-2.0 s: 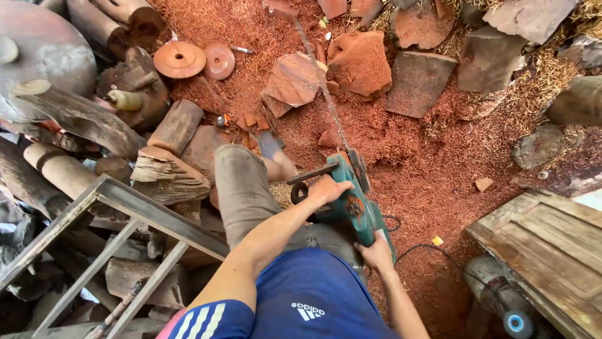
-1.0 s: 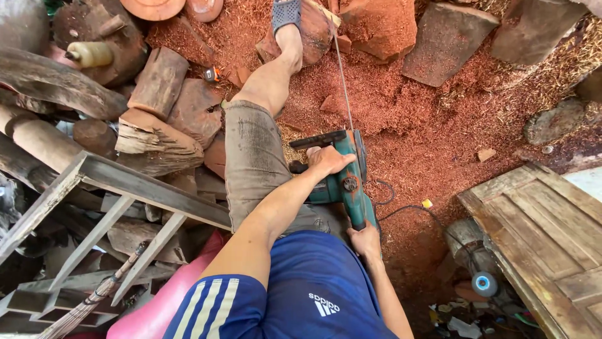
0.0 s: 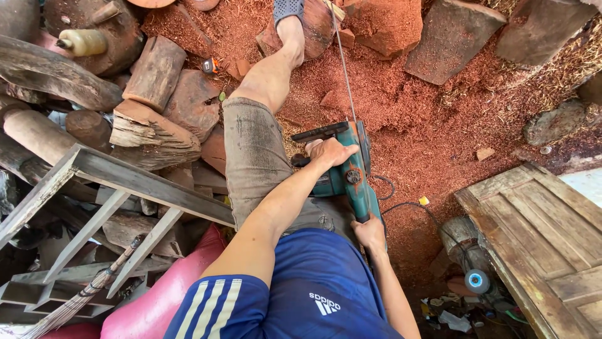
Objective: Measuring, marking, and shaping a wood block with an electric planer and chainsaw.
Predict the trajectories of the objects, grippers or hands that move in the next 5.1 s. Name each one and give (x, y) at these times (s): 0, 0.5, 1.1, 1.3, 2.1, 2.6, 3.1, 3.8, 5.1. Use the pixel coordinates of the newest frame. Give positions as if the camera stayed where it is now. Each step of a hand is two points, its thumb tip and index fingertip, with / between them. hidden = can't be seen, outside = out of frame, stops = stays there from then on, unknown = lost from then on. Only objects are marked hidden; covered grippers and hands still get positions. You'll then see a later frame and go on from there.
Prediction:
left hand: (357, 150)/(337, 154) (357, 149)/(338, 155) (357, 147)/(338, 151) (357, 147)/(337, 150) (356, 149)/(336, 149) (355, 151)/(337, 153) (356, 148)/(337, 147) (355, 134)/(337, 134) (355, 138)/(336, 138)

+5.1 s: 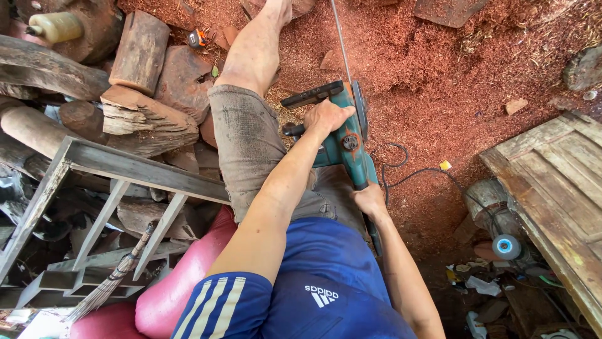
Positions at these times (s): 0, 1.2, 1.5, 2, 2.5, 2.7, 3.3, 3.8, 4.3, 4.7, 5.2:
teal electric chainsaw: (348, 125) (348, 124) (346, 115) (347, 115) (346, 117) (348, 115) (348, 116) (348, 120) (354, 106) (363, 129) (363, 137)
left hand: (352, 110)/(333, 111) (354, 108)/(331, 106) (351, 98)/(328, 100) (352, 99)/(329, 99) (352, 101)/(330, 101) (354, 100)/(332, 100) (353, 101)/(331, 103) (355, 104)/(332, 105) (360, 86)/(335, 89) (371, 116)/(349, 121) (370, 137)/(350, 130)
right hand: (353, 195)/(357, 192) (354, 192)/(355, 186) (352, 185)/(353, 178) (350, 184)/(352, 175) (352, 186)/(354, 180) (354, 186)/(355, 180) (352, 186)/(355, 180) (352, 188)/(357, 182) (359, 177)/(364, 168) (367, 195)/(374, 183) (369, 196)/(379, 182)

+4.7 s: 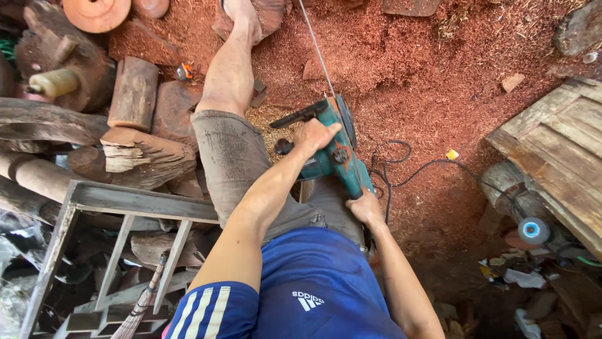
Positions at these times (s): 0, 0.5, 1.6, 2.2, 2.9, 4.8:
teal electric chainsaw: (336, 138) (337, 146) (260, 88) (254, 86) (260, 89) (309, 103)
reddish polygonal wood block: (265, 11) (265, 11) outside outside outside outside
left hand: (339, 126)/(322, 133) (340, 145)/(324, 141) (265, 93)/(266, 101) (260, 92)/(259, 101) (263, 96)/(261, 101) (302, 105)/(291, 107)
right hand: (348, 201)/(356, 189) (353, 202)/(362, 187) (260, 22)/(278, 17) (241, 5)/outside (272, 23)/(282, 17) (332, 163)/(341, 152)

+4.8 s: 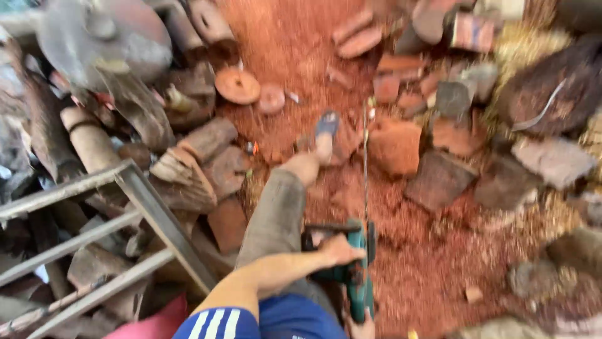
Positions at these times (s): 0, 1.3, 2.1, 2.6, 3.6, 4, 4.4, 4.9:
right hand: (350, 321)/(359, 315) (348, 324)/(359, 328) (349, 324)/(357, 328) (350, 326)/(358, 328) (351, 328)/(356, 328) (350, 329)/(355, 330) (349, 330)/(352, 331) (347, 332)/(351, 335)

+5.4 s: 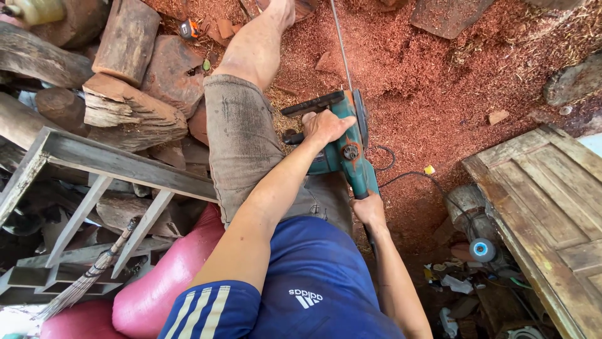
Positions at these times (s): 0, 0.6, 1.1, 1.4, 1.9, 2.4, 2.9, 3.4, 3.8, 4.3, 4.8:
left hand: (353, 121)/(331, 127) (349, 112)/(331, 114) (350, 111)/(329, 114) (351, 112)/(330, 116) (353, 115)/(330, 117) (353, 114)/(330, 116) (353, 115)/(330, 118) (352, 116)/(329, 119) (352, 116)/(329, 120) (352, 116)/(329, 119) (352, 111)/(328, 113)

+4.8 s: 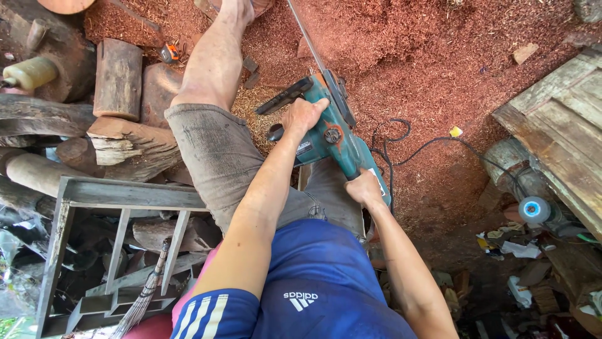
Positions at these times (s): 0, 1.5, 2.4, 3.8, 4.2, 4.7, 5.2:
teal electric chainsaw: (327, 117) (322, 109) (323, 109) (324, 110) (324, 110) (324, 110) (323, 103)
left hand: (327, 102)/(307, 109) (320, 92)/(303, 100) (322, 92)/(303, 100) (324, 93)/(306, 103) (324, 94)/(306, 102) (324, 93)/(306, 103) (324, 88)/(306, 98)
right hand: (350, 185)/(354, 178) (345, 176)/(348, 169) (344, 176)/(349, 169) (344, 177)/(348, 170) (343, 178)/(348, 171) (343, 177)/(349, 170) (342, 172)/(348, 165)

